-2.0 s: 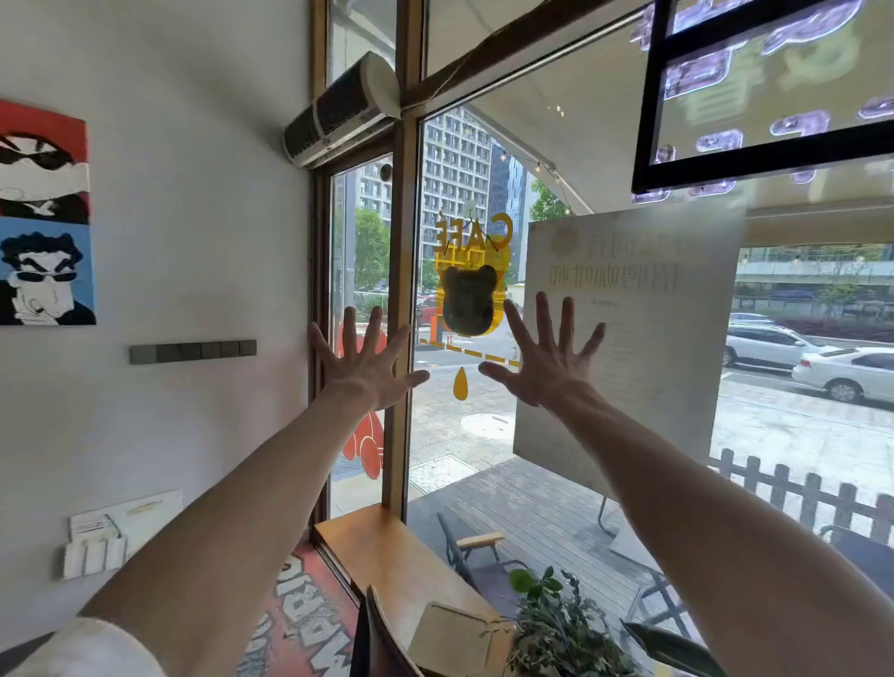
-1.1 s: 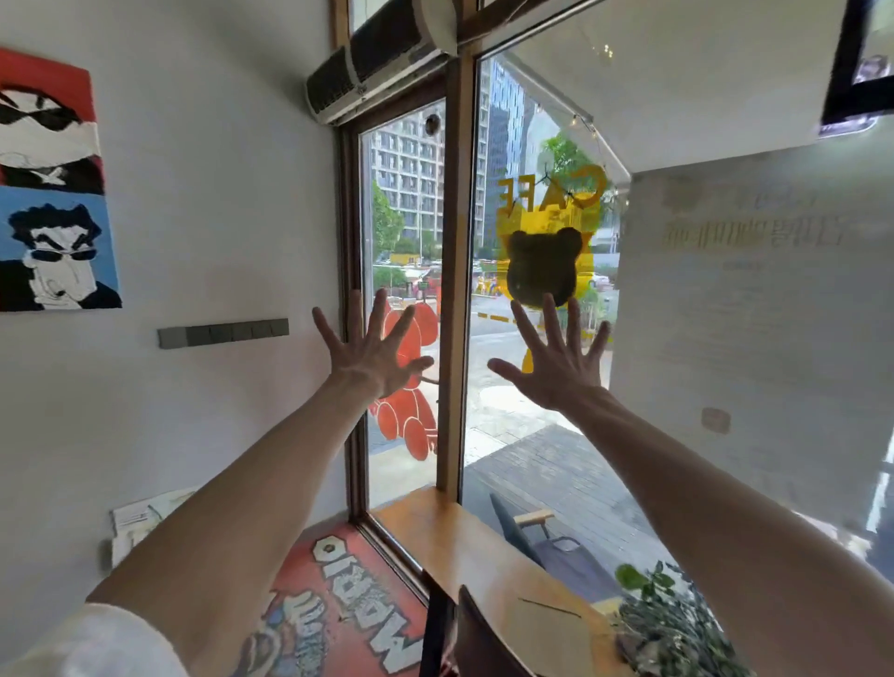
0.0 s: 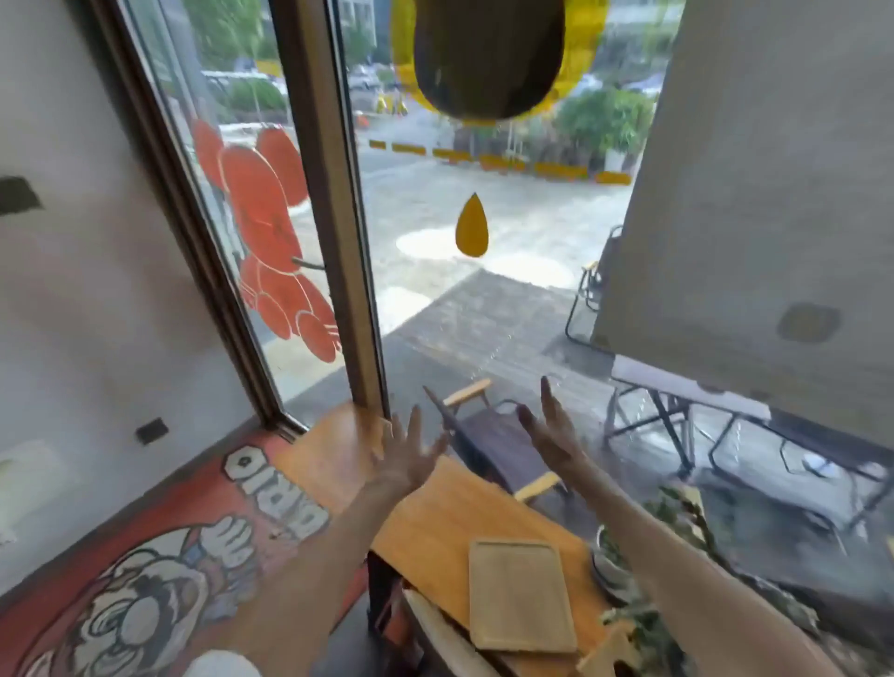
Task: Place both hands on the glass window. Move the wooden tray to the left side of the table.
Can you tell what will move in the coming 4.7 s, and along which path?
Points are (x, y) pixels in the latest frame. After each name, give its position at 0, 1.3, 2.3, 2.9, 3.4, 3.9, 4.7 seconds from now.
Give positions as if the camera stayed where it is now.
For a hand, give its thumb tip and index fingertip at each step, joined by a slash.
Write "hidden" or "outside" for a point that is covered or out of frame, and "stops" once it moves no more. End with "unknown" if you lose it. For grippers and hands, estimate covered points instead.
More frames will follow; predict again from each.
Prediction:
square wooden tray: (520, 596) (515, 596) (375, 459) stops
left hand: (450, 432)/(415, 402) (476, 590)/(466, 576) (354, 445)/(350, 433) (343, 474)/(353, 457) stops
right hand: (517, 402)/(547, 373) (550, 582)/(572, 596) (388, 465)/(411, 470) (366, 495)/(396, 481) (375, 499)/(393, 480) stops

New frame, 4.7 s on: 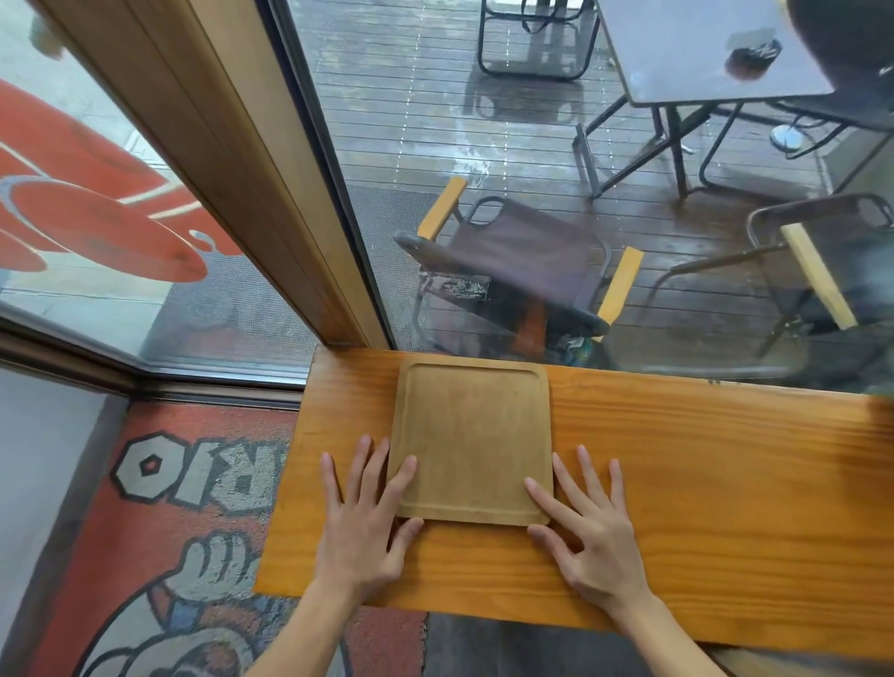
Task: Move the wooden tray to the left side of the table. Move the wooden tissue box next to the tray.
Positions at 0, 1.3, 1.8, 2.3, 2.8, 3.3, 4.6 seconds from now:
left hand: (420, 521)/(410, 462) (420, 522)/(407, 458) (421, 513)/(407, 459) (419, 511)/(406, 459) (417, 514)/(407, 464) (418, 516)/(402, 461) outside
right hand: (533, 521)/(530, 474) (529, 524)/(530, 476) (530, 525)/(537, 507) (532, 526)/(538, 513) (535, 527)/(541, 512) (542, 535)/(538, 502) outside

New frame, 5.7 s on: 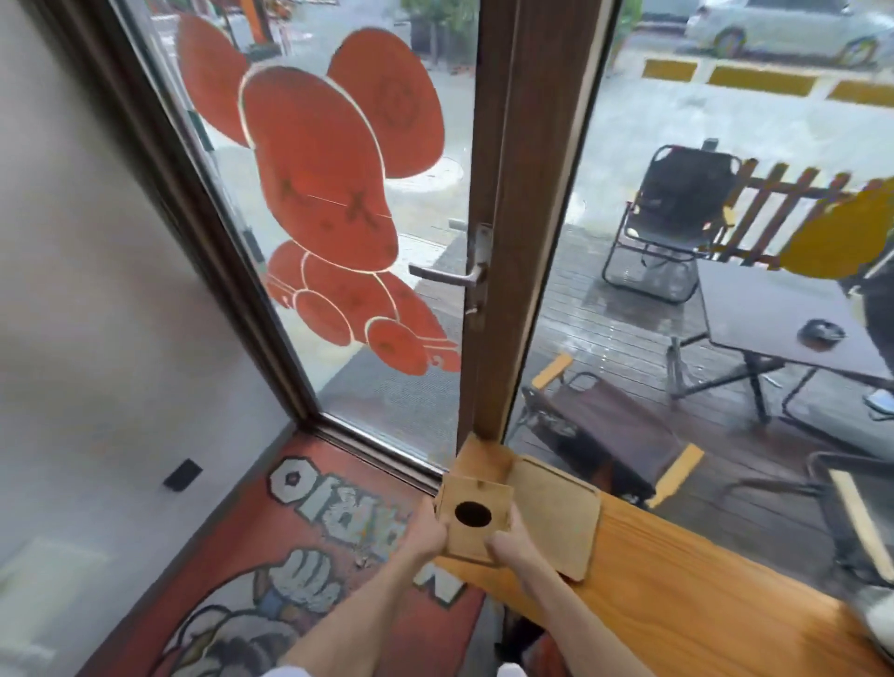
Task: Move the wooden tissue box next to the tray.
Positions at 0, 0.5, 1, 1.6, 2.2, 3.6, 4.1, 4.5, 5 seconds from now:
square wooden tray: (556, 516) (556, 516) (556, 516) (556, 516) (544, 510) (546, 490) stops
wooden tissue box with oval hole: (474, 518) (474, 459) (480, 445) stops
left hand: (445, 510)/(438, 526) (447, 461)/(446, 458) (455, 446)/(456, 441) (460, 446)/(461, 441) (468, 449)/(469, 437) (463, 453)/(464, 439) (459, 452)/(469, 422) (442, 464)/(469, 434) (447, 461)/(471, 432)
right hand: (484, 533)/(495, 504) (482, 484)/(494, 455) (480, 454)/(508, 447) (489, 453)/(515, 445) (559, 502)/(581, 501) (494, 452)/(510, 432) (477, 475)/(498, 450) (476, 481)/(498, 455) (484, 462)/(498, 438)

